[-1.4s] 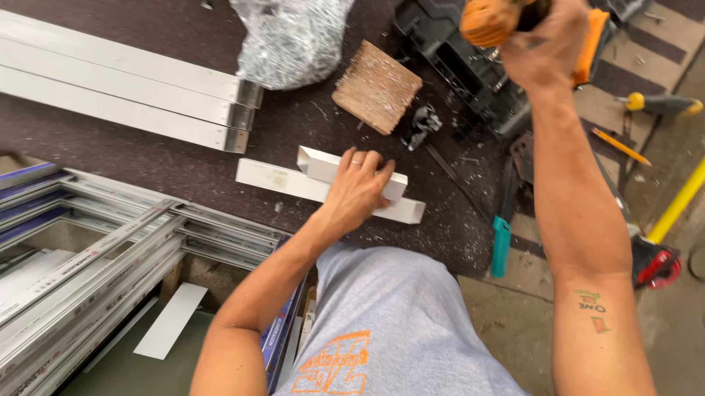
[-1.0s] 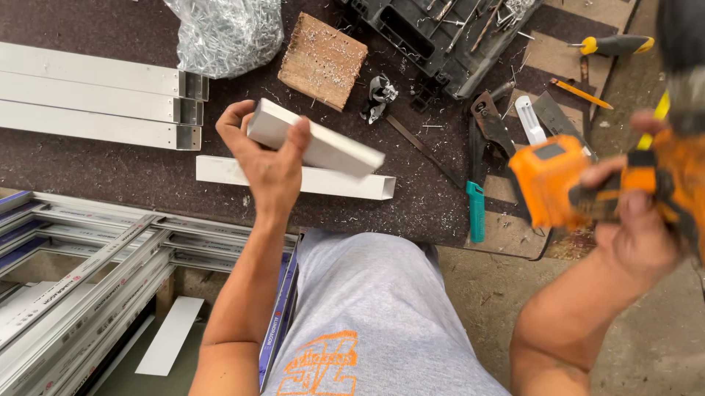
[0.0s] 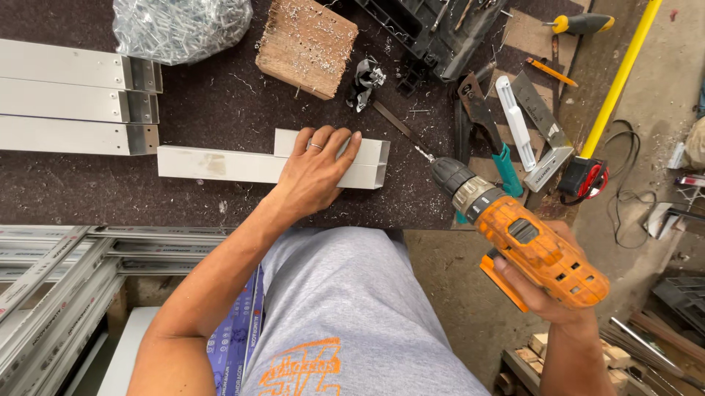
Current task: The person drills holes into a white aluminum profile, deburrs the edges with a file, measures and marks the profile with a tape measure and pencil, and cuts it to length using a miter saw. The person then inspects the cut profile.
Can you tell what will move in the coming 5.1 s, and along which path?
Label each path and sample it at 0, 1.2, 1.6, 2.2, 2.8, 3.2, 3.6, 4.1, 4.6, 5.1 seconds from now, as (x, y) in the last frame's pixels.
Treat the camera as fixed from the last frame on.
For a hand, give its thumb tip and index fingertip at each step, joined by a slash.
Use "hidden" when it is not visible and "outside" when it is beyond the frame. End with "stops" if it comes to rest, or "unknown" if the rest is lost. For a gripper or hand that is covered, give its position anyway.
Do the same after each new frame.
orange cordless drill: (523, 236) (475, 197) (475, 197) (477, 197) (472, 199) (472, 199) (468, 201) (466, 205) (465, 198) (464, 199)
left hand: (334, 182)/(356, 133) (336, 187)/(351, 129) (336, 182)/(351, 130) (335, 160)/(348, 129) stops
right hand: (502, 260)/(519, 232) (469, 225)/(469, 200) (471, 226)/(473, 197) (476, 228)/(483, 197) (476, 222)/(484, 191) (482, 218)/(478, 179) (478, 219)/(473, 178) stops

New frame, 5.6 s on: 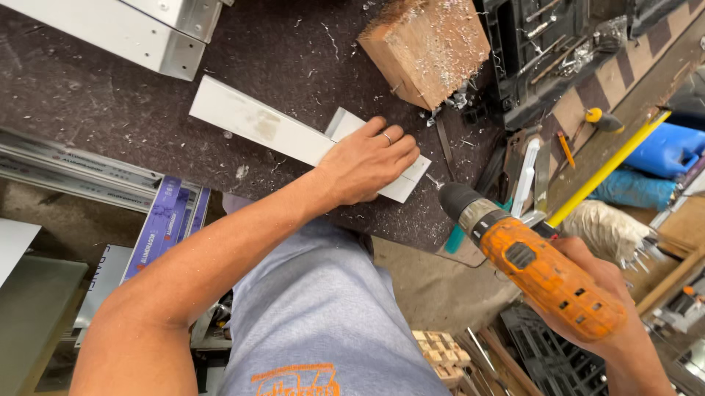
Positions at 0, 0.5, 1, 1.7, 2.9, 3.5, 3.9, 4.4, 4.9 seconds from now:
orange cordless drill: (531, 264) (519, 254) (514, 251) (517, 247) (510, 251) (504, 256) (496, 253) (520, 244) (511, 236)
left hand: (381, 170)/(412, 146) (377, 178)/(412, 147) (376, 181)/(414, 148) (370, 187)/(413, 148) (371, 189)/(414, 149) (370, 190)/(415, 149) (369, 189)/(413, 148) (370, 195)/(417, 146) (368, 197)/(414, 147)
right hand: (524, 286)/(536, 256) (511, 277)/(520, 254) (511, 282)/(519, 250) (512, 272)/(513, 244) (507, 285)/(514, 250) (506, 282)/(515, 248) (500, 278)/(507, 247) (515, 273)/(523, 248) (510, 265)/(518, 236)

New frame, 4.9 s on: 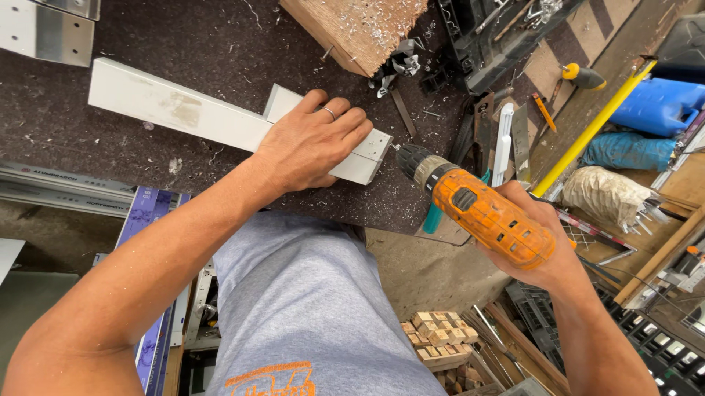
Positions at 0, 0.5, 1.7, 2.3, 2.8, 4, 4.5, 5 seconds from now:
orange cordless drill: (478, 209) (482, 202) (480, 216) (479, 216) (473, 214) (464, 223) (497, 255) (464, 232)
right hand: (479, 241)/(485, 209) (481, 229)/(487, 202) (480, 248)/(491, 220) (478, 244)/(478, 222) (474, 247)/(479, 217) (459, 246)/(471, 223) (489, 278)/(490, 255) (460, 255)/(467, 236)

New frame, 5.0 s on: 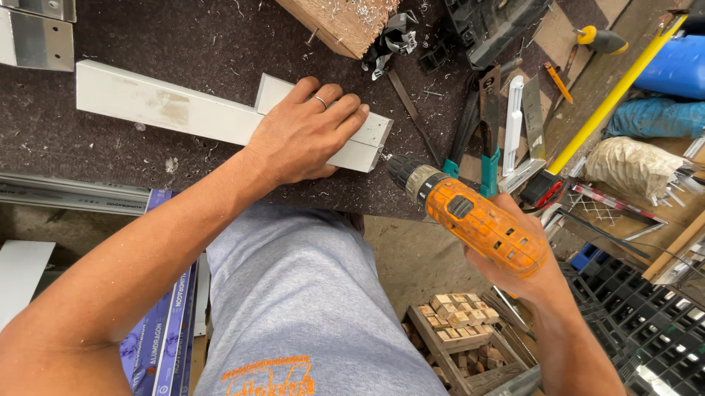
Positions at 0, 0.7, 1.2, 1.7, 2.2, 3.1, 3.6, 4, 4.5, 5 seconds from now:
orange cordless drill: (471, 218) (454, 237) (451, 222) (505, 260) (462, 228) (458, 227) (497, 274) (483, 243) (478, 229) (464, 249)
left hand: (327, 170)/(363, 107) (328, 166)/(362, 106) (328, 166)/(362, 108) (327, 166)/(361, 107) (327, 169)/(362, 107) (330, 165)/(363, 105) (330, 169)/(365, 107) (327, 168)/(361, 105) (329, 162)/(360, 104) (331, 149)/(358, 106)
right hand: (468, 241)/(475, 222) (457, 251)/(461, 217) (463, 240)/(465, 207) (511, 279)/(509, 254) (462, 259)/(469, 232) (454, 254)/(460, 226) (495, 297)/(500, 258) (473, 265)/(476, 243) (469, 258)/(472, 227) (472, 262)/(473, 219)

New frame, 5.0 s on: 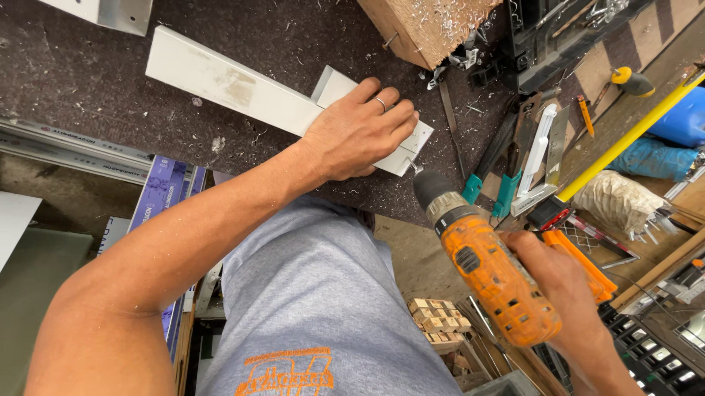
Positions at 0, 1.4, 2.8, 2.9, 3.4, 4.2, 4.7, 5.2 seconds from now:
orange cordless drill: (490, 267) (462, 262) (486, 260) (488, 265) (503, 283) (622, 231) (644, 47) (641, 53)
short white aluminum profile: (372, 111) (369, 115) (372, 108) (377, 110) (389, 117) (395, 121) (408, 131) (448, 146)
left hand: (370, 152)/(408, 114) (367, 163)/(410, 117) (368, 162)/(410, 115) (366, 165)/(414, 114) (373, 169)/(425, 117) (401, 168)/(431, 92) (402, 155)/(431, 128) (431, 160)/(471, 146)
right hand: (497, 280)/(504, 240) (469, 280)/(473, 245) (487, 284)/(497, 250) (481, 290)/(495, 256) (478, 298)/(493, 255) (586, 254)/(632, 210) (611, 58)/(672, 22) (463, 156)/(472, 156)

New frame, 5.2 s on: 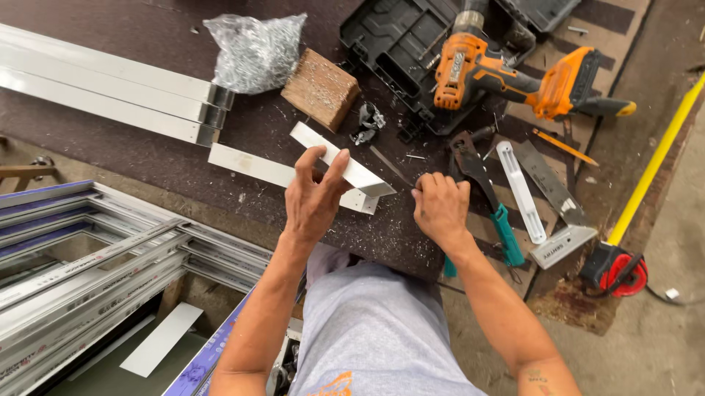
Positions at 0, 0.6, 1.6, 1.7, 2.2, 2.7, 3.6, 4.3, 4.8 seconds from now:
short white aluminum profile: (342, 161) (300, 170) (290, 149) (269, 136) (278, 143) (289, 144) (288, 146) (276, 149) (291, 144)
flat metal file: (397, 172) (394, 201) (363, 211) (348, 193) (364, 208) (359, 184) (353, 173) (354, 170) (370, 214)
left hand: (348, 179)/(344, 152) (304, 180)/(250, 150) (263, 146)/(275, 132) (248, 142)/(261, 127) (256, 145)/(265, 126) (268, 146)/(280, 129) (263, 147)/(271, 126) (248, 151)/(261, 132) (260, 139)/(294, 129)
right hand: (414, 192)/(420, 189) (406, 240)/(406, 223) (382, 245)/(374, 235) (374, 233)/(367, 223) (385, 245)/(378, 234) (379, 232)/(373, 220) (373, 223)/(366, 210) (377, 227)/(370, 214) (398, 258)/(392, 248)

